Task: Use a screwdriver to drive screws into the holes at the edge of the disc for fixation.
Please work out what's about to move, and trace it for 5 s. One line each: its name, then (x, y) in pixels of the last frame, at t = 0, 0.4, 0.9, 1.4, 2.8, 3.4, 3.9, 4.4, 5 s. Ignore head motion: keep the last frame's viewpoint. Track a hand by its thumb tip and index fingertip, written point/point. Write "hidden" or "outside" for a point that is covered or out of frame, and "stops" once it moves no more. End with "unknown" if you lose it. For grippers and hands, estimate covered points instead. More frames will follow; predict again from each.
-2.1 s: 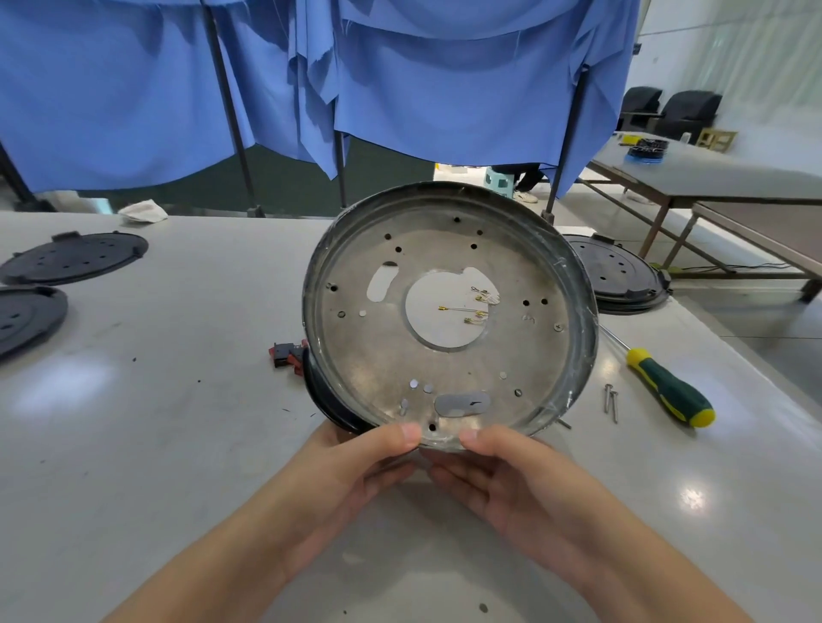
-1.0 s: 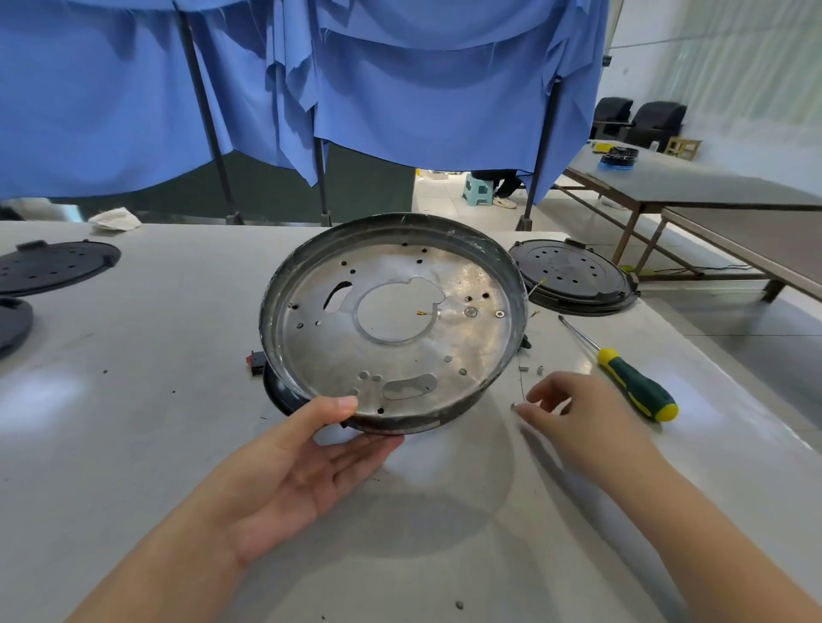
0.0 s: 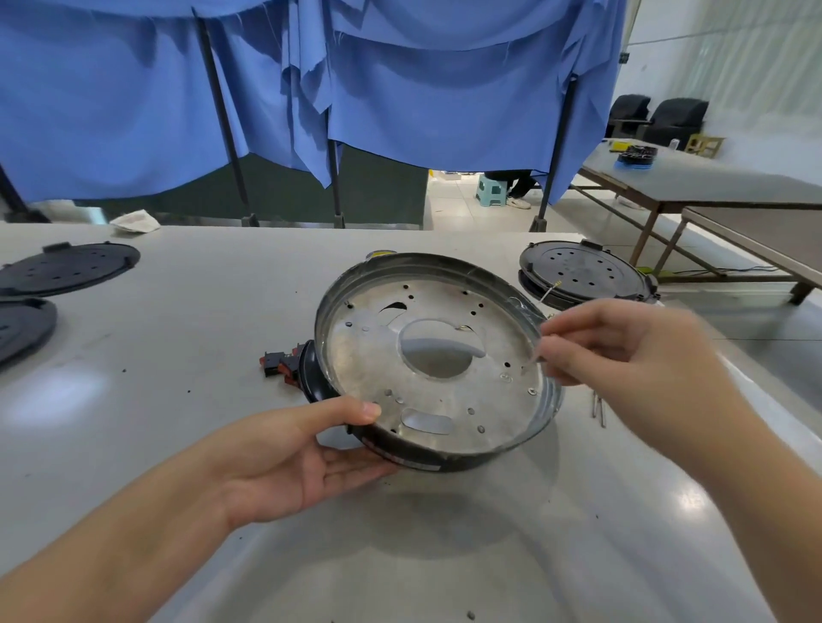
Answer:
long silver screw: (530, 364) (392, 425) (386, 426) hidden hidden hidden hidden hidden hidden
right hand: (533, 347)/(538, 334) (398, 416)/(399, 414) (395, 422)/(376, 422) (382, 423)/(373, 425) (384, 415)/(385, 420) (380, 410)/(389, 420) (395, 409)/(392, 427) (387, 409)/(386, 426) (385, 414)/(388, 427)

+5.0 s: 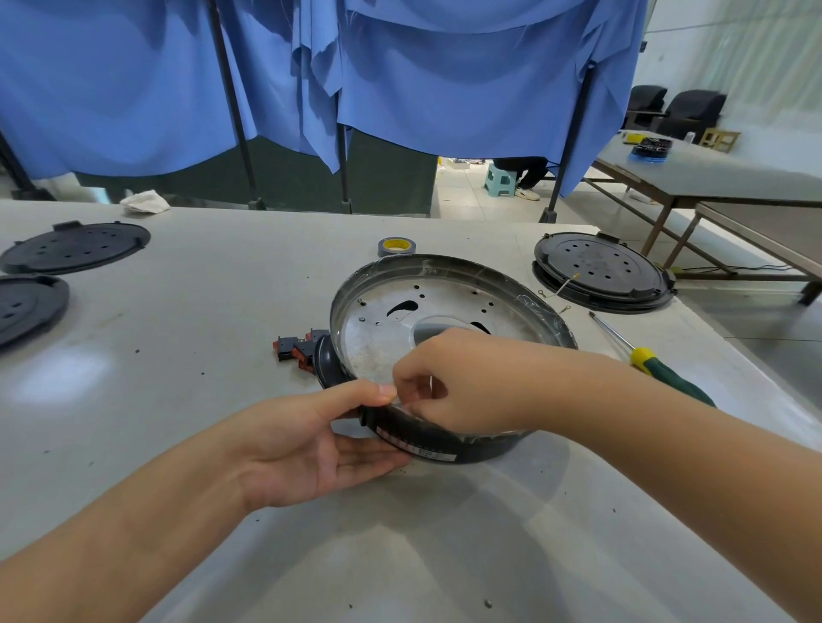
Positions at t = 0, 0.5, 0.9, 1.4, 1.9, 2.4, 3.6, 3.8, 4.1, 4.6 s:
round black housing with perforated metal disc: (452, 356) (451, 360) (453, 362) (451, 363) (451, 363) (451, 366) (453, 373) stops
green and yellow screwdriver: (649, 362) (649, 362) (649, 362) (649, 362) (649, 362) (649, 362) (649, 362) (649, 362) (653, 364) (677, 302)
left hand: (398, 409)/(406, 403) (403, 404)/(412, 414) (408, 405)/(416, 417) (402, 408)/(421, 428) (405, 408)/(415, 425) (389, 415)/(403, 437) (455, 441)/(444, 426) (452, 443)/(435, 425) (445, 441)/(437, 433) (463, 431)/(446, 420)
right hand: (404, 403)/(407, 415) (430, 448)/(430, 418) (438, 443)/(427, 406) (438, 443)/(425, 405) (437, 445)/(423, 406) (440, 448)/(424, 409) (546, 327)/(543, 340) (623, 334)/(635, 332) (644, 366)/(669, 379) (657, 305)/(659, 312)

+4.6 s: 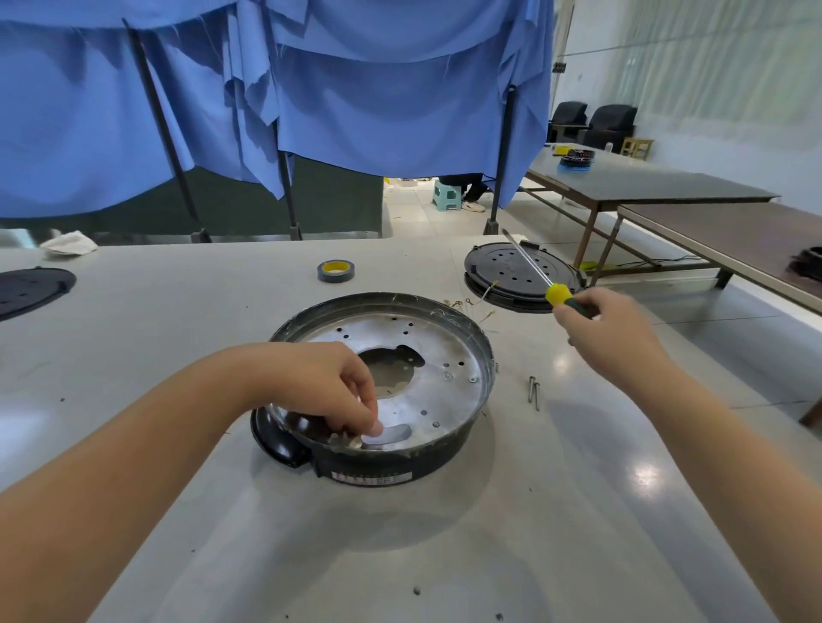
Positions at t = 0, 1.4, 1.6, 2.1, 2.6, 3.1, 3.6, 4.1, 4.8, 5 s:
green and yellow screwdriver: (564, 299) (363, 299) (359, 304) (354, 309) (342, 315) (334, 320) (340, 331) (342, 331) (333, 328) (332, 331)
left hand: (387, 435)/(374, 427) (379, 411)/(376, 401) (377, 413)/(374, 401) (376, 416)/(366, 402) (374, 420)/(365, 411) (366, 422)/(379, 411) (382, 413)/(377, 394) (372, 400)/(394, 379) (360, 387)/(377, 381) (368, 398)/(381, 387)
right hand: (553, 303)/(556, 309) (395, 231)/(377, 224) (392, 233)/(372, 230) (387, 242)/(369, 230) (366, 245)/(351, 220) (359, 288)/(338, 233) (315, 326)/(354, 273) (358, 317)/(323, 260) (352, 341)/(315, 285) (342, 349)/(327, 308)

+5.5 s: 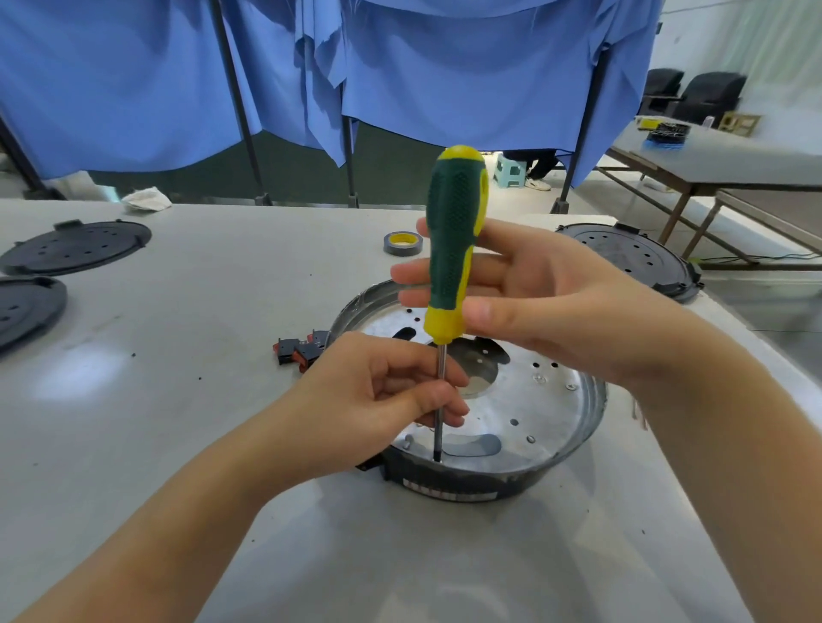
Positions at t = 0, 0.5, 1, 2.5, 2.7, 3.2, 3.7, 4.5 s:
green and yellow screwdriver: (444, 317) (456, 325) (455, 328) (455, 322) (452, 320) (451, 330) (449, 330) (455, 334)
left hand: (450, 385)/(468, 385) (470, 414)/(474, 393) (452, 392)/(489, 378) (472, 398)/(465, 390) (464, 392)/(481, 381) (481, 413)/(465, 390) (461, 401)/(481, 393) (460, 411)/(475, 403)
right hand: (459, 313)/(413, 244) (408, 332)/(434, 270) (471, 322)/(413, 261) (468, 308)/(412, 251) (456, 319)/(428, 265) (415, 319)/(411, 260) (440, 331)/(444, 267) (456, 330)/(425, 296)

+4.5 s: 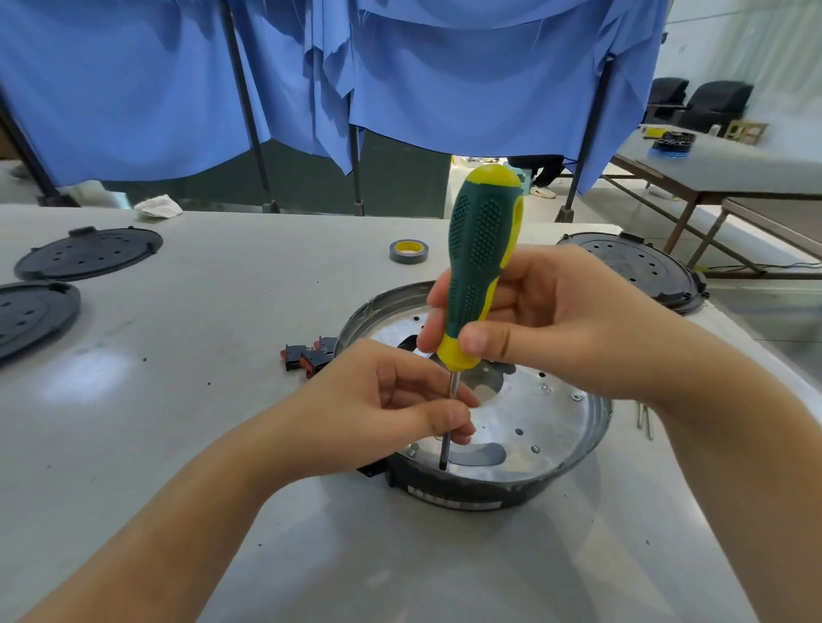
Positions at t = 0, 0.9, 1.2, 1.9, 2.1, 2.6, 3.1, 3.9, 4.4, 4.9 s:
round black housing with perforated metal disc: (471, 390) (471, 390) (471, 390) (471, 390) (471, 390) (471, 390) (471, 390) (467, 406) (454, 411) (451, 416)
long silver screw: hidden hidden hidden hidden hidden hidden (441, 469) (434, 496) (428, 515) (406, 513)
green and yellow screwdriver: (460, 343) (471, 337) (480, 340) (467, 329) (481, 335) (471, 322) (621, 296) (678, 376) (683, 384) (688, 395)
left hand: (464, 419)/(479, 411) (496, 456)/(487, 425) (466, 421)/(486, 430) (460, 414)/(480, 421) (471, 415)/(483, 436) (458, 405)/(481, 419) (397, 333)/(382, 280) (335, 375)/(350, 378) (315, 374)/(328, 379) (324, 362)/(344, 369)
right hand: (461, 339)/(431, 306) (422, 319)/(430, 286) (510, 301)/(448, 212) (431, 272)/(494, 220) (481, 299)/(457, 241) (447, 294)/(478, 240) (568, 244)/(553, 255) (634, 368)/(655, 377) (593, 363)/(589, 349) (589, 330)/(584, 341)

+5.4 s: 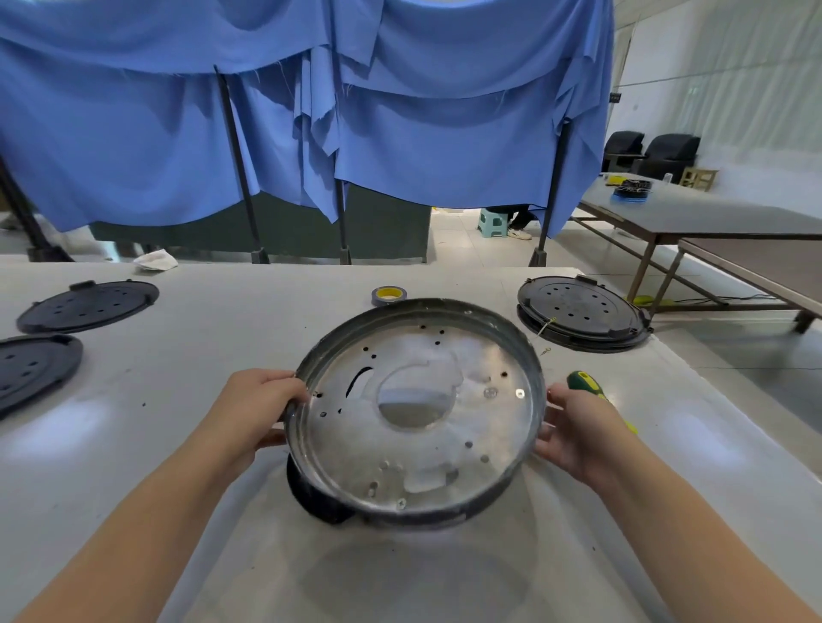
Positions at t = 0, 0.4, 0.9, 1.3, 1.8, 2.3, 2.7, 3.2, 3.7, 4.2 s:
round black housing with perforated metal disc: (415, 410) (425, 363) (452, 399) (457, 408) (407, 328) (382, 332) (398, 335) (422, 331) (425, 355) (423, 360)
long silver screw: (401, 504) (472, 443) (555, 438) (570, 409) hidden hidden hidden hidden hidden hidden
left hand: (301, 403)/(299, 409) (323, 411)/(332, 394) (338, 376)/(357, 390) (348, 425)/(371, 414) (350, 383)/(367, 375) (344, 381)/(374, 371) (350, 395)/(388, 376) (394, 414)/(446, 410) (384, 391)/(410, 559) (464, 403)/(450, 390)
right hand: (544, 395)/(523, 393) (517, 396)/(505, 377) unknown

